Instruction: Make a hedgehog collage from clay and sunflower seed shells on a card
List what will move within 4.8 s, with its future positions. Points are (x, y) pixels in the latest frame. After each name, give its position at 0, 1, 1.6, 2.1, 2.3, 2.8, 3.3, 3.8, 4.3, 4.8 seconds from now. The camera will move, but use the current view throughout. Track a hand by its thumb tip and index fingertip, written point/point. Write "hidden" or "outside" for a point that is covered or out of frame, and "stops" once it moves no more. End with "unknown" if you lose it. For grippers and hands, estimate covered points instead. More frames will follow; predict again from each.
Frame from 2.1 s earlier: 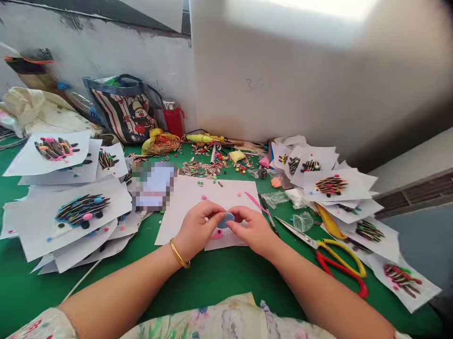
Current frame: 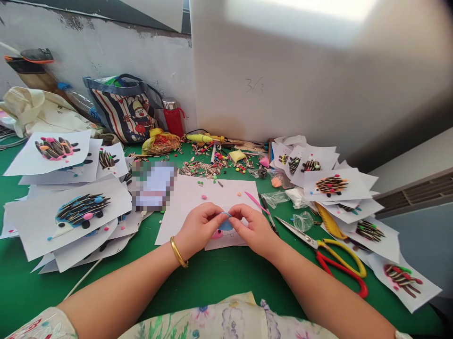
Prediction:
left hand: (227, 215)/(224, 222) (215, 218)/(226, 214) (216, 216)/(225, 214) (215, 213)/(225, 209) (217, 215)/(225, 212) (231, 231)/(235, 224) (222, 224)/(228, 216) (224, 232)/(230, 221) (224, 235)/(232, 223) (223, 235)/(230, 222)
right hand: (230, 221)/(229, 219) (234, 217)/(232, 218) (233, 218)/(232, 215) (243, 208)/(235, 205) (245, 213)/(235, 207) (247, 217)/(236, 210) (242, 227)/(230, 216) (238, 228)/(229, 215) (237, 226)/(229, 213) (232, 226)/(226, 212)

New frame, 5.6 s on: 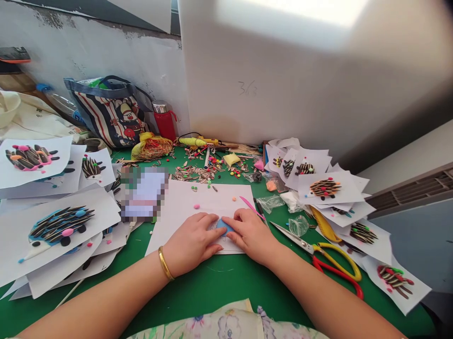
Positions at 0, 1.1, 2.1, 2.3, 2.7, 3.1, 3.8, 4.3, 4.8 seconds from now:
left hand: (219, 247)/(226, 231) (220, 251)/(228, 228) (217, 238)/(219, 226) (216, 237)/(218, 227) (215, 244)/(219, 234) (214, 254)/(221, 238) (215, 266)/(222, 242) (215, 266)/(222, 243) (213, 265)/(227, 241)
right hand: (228, 233)/(222, 219) (236, 233)/(228, 224) (225, 245)/(220, 225) (224, 244)/(220, 224) (223, 246)/(217, 224) (221, 247)/(217, 224) (223, 248)/(218, 226) (222, 248)/(216, 227) (222, 241)/(218, 221)

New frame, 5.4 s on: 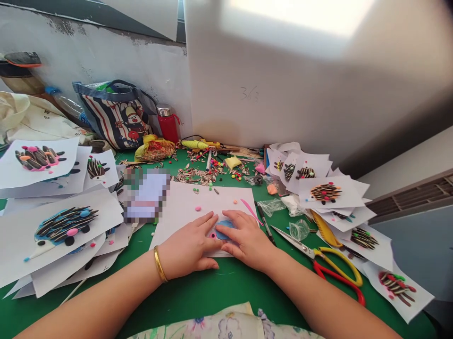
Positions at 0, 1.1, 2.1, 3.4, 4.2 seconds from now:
right hand: (222, 247)/(217, 229) (228, 235)/(225, 221) (233, 248)/(223, 231) (221, 249)/(216, 229) (222, 245)/(218, 224)

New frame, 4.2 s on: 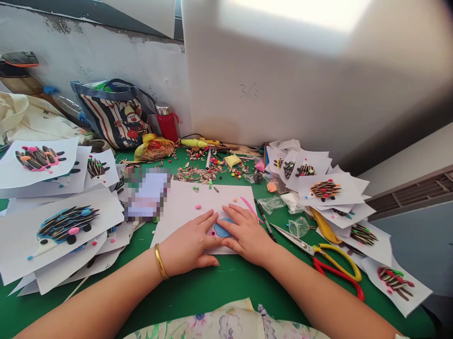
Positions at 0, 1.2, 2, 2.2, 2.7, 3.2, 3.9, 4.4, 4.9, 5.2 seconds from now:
right hand: (222, 242)/(218, 222) (225, 251)/(218, 235) (231, 247)/(222, 236) (231, 248)/(223, 238) (232, 248)/(222, 239) (237, 244)/(228, 238) (240, 237)/(230, 228) (237, 241)/(227, 233) (237, 241)/(226, 227) (239, 237)/(229, 229)

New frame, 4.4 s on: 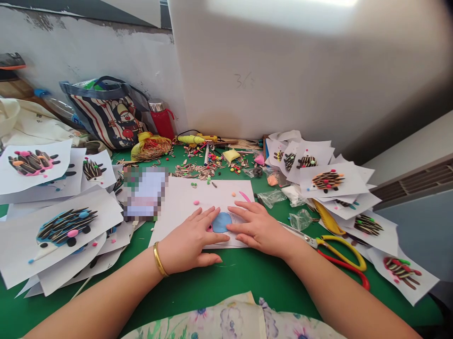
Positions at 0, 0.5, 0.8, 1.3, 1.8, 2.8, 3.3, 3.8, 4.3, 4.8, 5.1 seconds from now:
right hand: (237, 237)/(227, 229) (237, 237)/(226, 223) (239, 233)/(229, 225) (241, 232)/(232, 228) (240, 229)/(231, 222) (236, 228)/(229, 218) (234, 229)/(228, 216) (232, 229)/(226, 212) (233, 231)/(226, 215) (231, 236)/(224, 220) (229, 237)/(221, 222)

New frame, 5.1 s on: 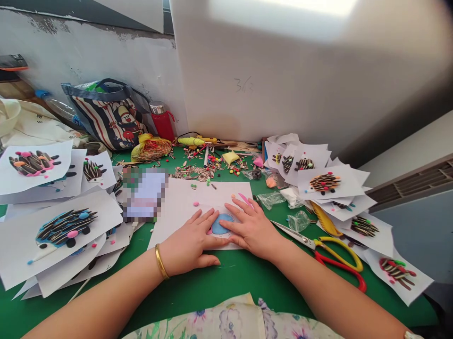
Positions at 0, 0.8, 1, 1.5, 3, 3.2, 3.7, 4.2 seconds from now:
right hand: (228, 239)/(221, 224) (225, 244)/(219, 222) (224, 242)/(219, 222) (229, 240)/(222, 220) (234, 238)/(226, 219) (233, 237)/(226, 220) (233, 238)/(227, 215) (233, 235)/(227, 214)

